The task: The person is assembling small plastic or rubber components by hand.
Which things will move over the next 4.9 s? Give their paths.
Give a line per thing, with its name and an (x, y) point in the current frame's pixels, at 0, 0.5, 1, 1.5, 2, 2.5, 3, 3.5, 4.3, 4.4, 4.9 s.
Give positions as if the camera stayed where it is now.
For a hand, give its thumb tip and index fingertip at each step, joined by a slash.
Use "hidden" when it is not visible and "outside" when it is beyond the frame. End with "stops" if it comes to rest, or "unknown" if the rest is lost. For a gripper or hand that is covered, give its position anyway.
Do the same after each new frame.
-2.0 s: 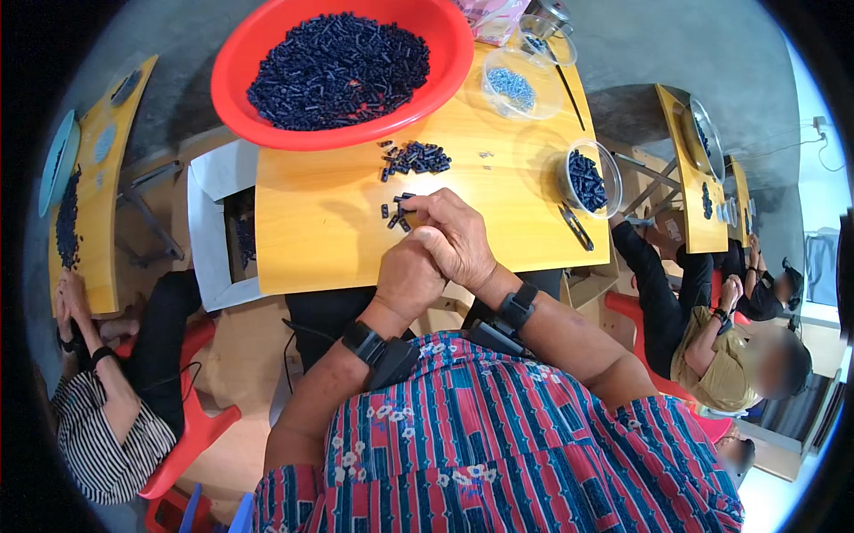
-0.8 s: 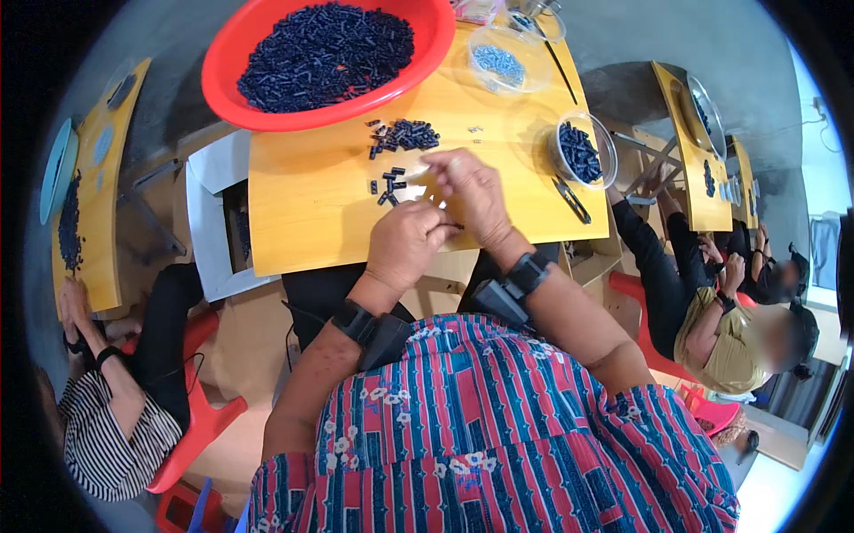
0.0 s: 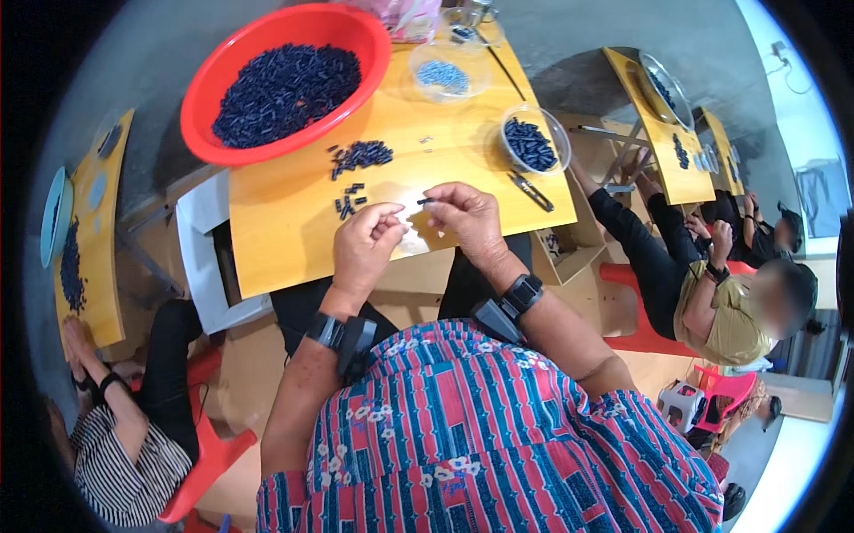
dark blue plastic component: hidden hidden (400, 159) (406, 167) (414, 184) (413, 193) (401, 213) stops
left hand: (402, 226)/(400, 212) (404, 234)/(409, 225) (407, 246)/(406, 241) (409, 247)/(409, 244) (406, 238)/(405, 235) (392, 221)/(391, 210) (397, 220)/(392, 215) stops
right hand: (431, 204)/(427, 198) (525, 150)/(527, 141) (414, 172)/(408, 159) (412, 170)/(410, 161) (417, 189)/(419, 183) (417, 197)/(418, 190) (407, 215)/(405, 211) (407, 222)/(406, 221) (441, 156)/(439, 153) (441, 164)/(441, 160) (431, 182)/(425, 172)

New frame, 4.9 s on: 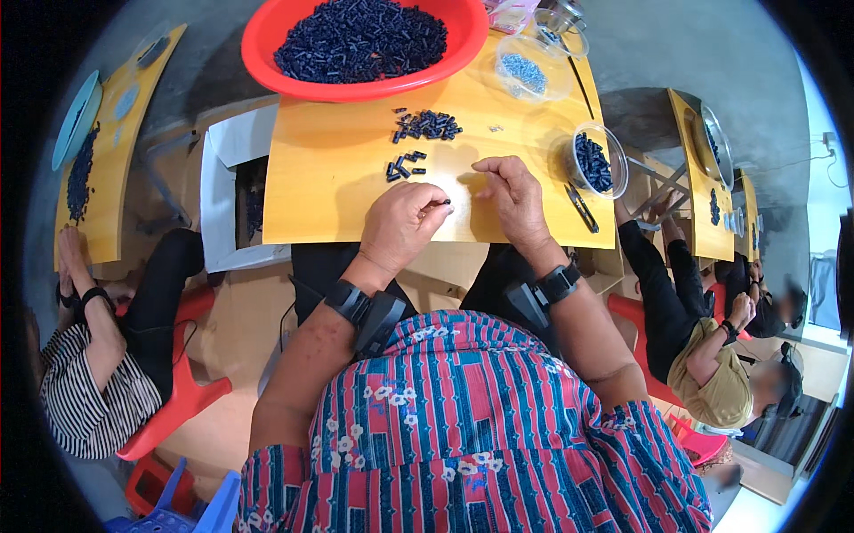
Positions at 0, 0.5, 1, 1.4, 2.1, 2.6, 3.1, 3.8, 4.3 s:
dark blue plastic component: (446, 201) (448, 204) (450, 203) (448, 200) (448, 197) (449, 205) (451, 214) (453, 219) (455, 220)
left hand: (445, 209)/(439, 202) (445, 209)/(442, 201) (445, 209)/(441, 201) (442, 207)/(437, 201) (443, 204)/(438, 199) (442, 205)/(435, 200) (447, 218)/(442, 212) (448, 222)/(445, 217) (450, 224)/(446, 218)
right hand: (484, 175)/(480, 163) (463, 188)/(459, 184) (457, 198)/(455, 187) (455, 198)/(449, 189) (457, 204)/(452, 190) (457, 209)/(450, 201) (474, 172)/(473, 161) (460, 155)/(458, 140) (462, 158)/(461, 146)

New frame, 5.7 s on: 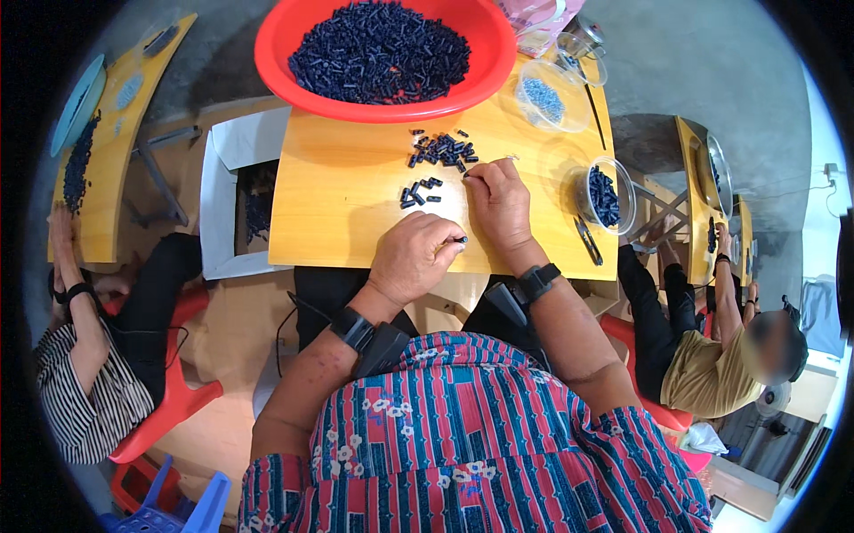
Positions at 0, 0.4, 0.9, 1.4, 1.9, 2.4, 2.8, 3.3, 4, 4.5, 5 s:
dark blue plastic component: (462, 240) (454, 225) (454, 235) (459, 247) (460, 251) (451, 224) stops
dark blue plastic sleeve: (464, 175) (447, 209) (447, 209) (443, 209) (439, 209) (475, 214) (480, 238) (474, 240) (470, 242) (461, 235) hidden
left hand: (457, 244)/(454, 239) (451, 232)/(448, 226) (447, 237)/(446, 230) (449, 248)/(450, 243) (450, 253)/(452, 247) (449, 233)/(446, 224) stops
right hand: (470, 181)/(475, 176) (469, 194)/(474, 192) (457, 201)/(453, 193) (435, 214)/(429, 202) (439, 209)/(437, 201) (470, 206)/(469, 201) (471, 222)/(465, 213) (472, 224)/(471, 214) (473, 224)/(471, 215) (467, 219)/(460, 211) (467, 220)/(457, 210)

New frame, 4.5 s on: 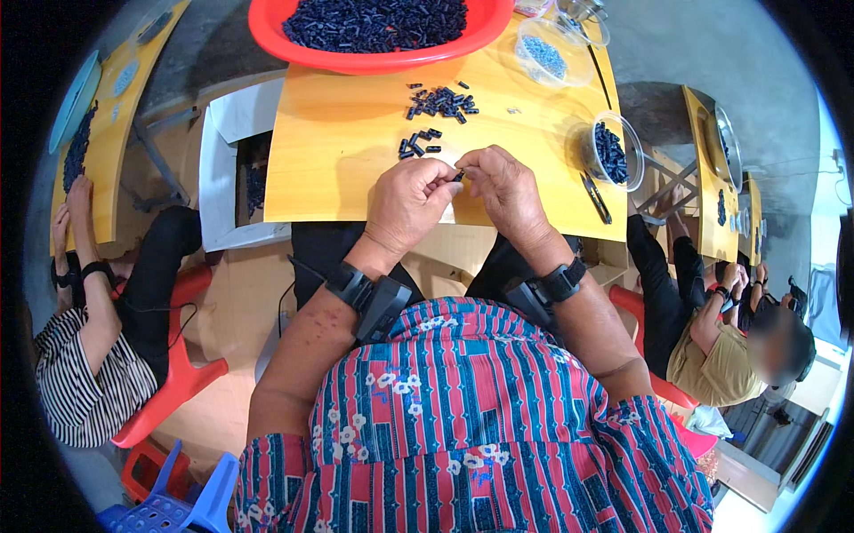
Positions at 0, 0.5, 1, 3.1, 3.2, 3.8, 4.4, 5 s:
dark blue plastic component: (456, 179) (458, 175) (458, 177) hidden hidden (467, 185) (608, 147) hidden
left hand: (455, 187)/(447, 180) (452, 185)/(446, 179) (452, 183)/(446, 179) (459, 212)/(454, 198) (460, 210)/(454, 197) (460, 192)/(450, 186) (453, 198)/(449, 197) (462, 211)/(457, 210)
right hand: (470, 176)/(464, 167) (471, 177)/(460, 165) (469, 180)/(458, 170) (398, 227)/(403, 161) (398, 224)/(403, 158) (469, 190)/(462, 179) (611, 153)/(615, 142) (467, 145)/(469, 123)

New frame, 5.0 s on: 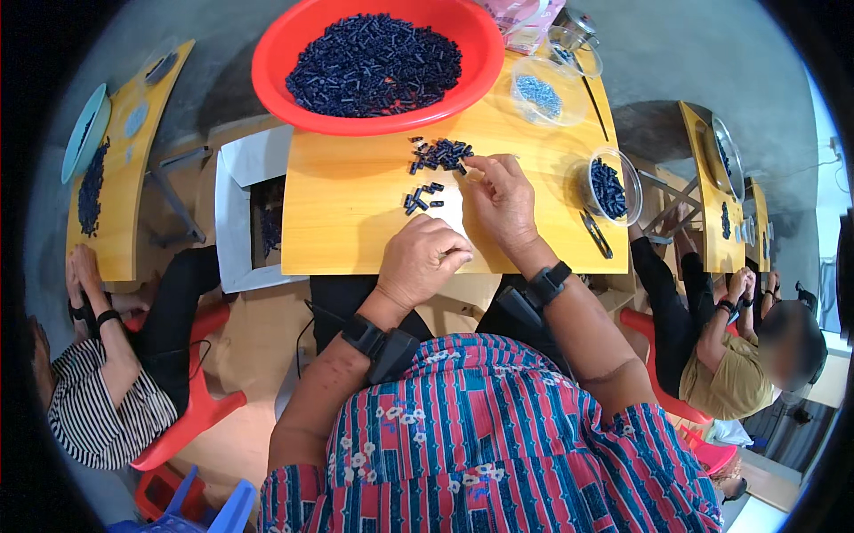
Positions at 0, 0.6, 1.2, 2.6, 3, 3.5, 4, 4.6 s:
larger pile of dark blue components: (440, 156) (440, 156) (440, 156) hidden hidden (436, 204) (449, 190) (454, 189)
smaller pile of dark blue components: (423, 199) (423, 199) (423, 199) (421, 203) (428, 193) (406, 190) (392, 177) (389, 179)
left hand: (465, 253)/(460, 252) (469, 259)/(466, 257) (430, 236)/(415, 173) (426, 221)/(430, 185) (422, 210)/(424, 192) (414, 193)/(414, 180) (394, 177)/(399, 157) (427, 221)/(430, 216)
right hand: (468, 186)/(468, 165) (477, 187)/(474, 176) (455, 205)/(451, 186) (423, 197)/(412, 154) (430, 202)/(416, 167) (437, 216)/(429, 181) (452, 188)/(451, 152) (482, 207)/(487, 195)

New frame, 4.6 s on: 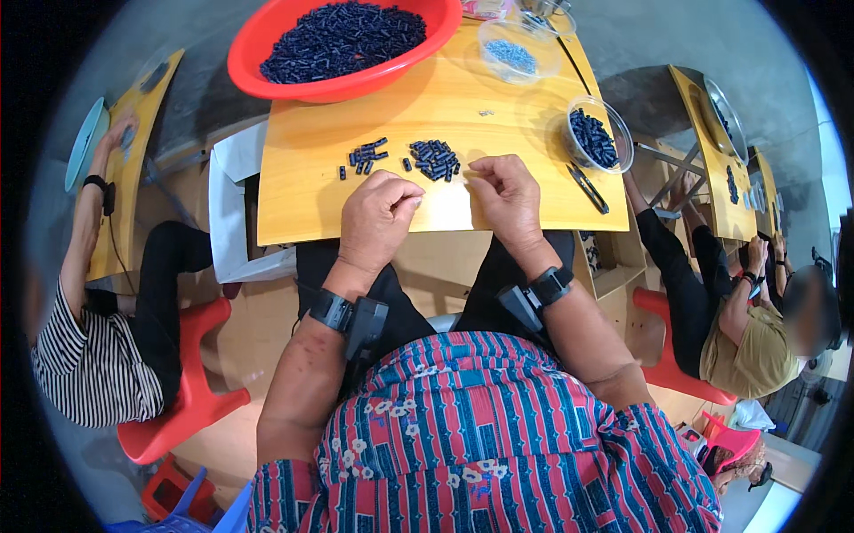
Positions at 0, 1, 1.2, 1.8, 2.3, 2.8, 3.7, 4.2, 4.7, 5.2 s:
dark blue plastic component: hidden hidden hidden (427, 199) (422, 190) (442, 192) (439, 195) (441, 199) (452, 213) (455, 219)
left hand: (413, 199)/(416, 193) (431, 206)/(426, 196) (435, 212)/(431, 201) (418, 204)/(418, 197) (413, 196)/(417, 192) (436, 200)/(436, 191) (434, 200)/(436, 191) (439, 207)/(437, 181) (446, 222)/(439, 211) (448, 227)/(445, 218)
right hand: (471, 182)/(475, 169) (457, 190)/(454, 186) (456, 189)/(453, 185) (456, 188)/(453, 182) (456, 190)/(452, 183) (451, 199)/(445, 182) (449, 199)/(448, 191) (450, 199)/(439, 191) (457, 217)/(453, 209) (502, 137)/(501, 132)

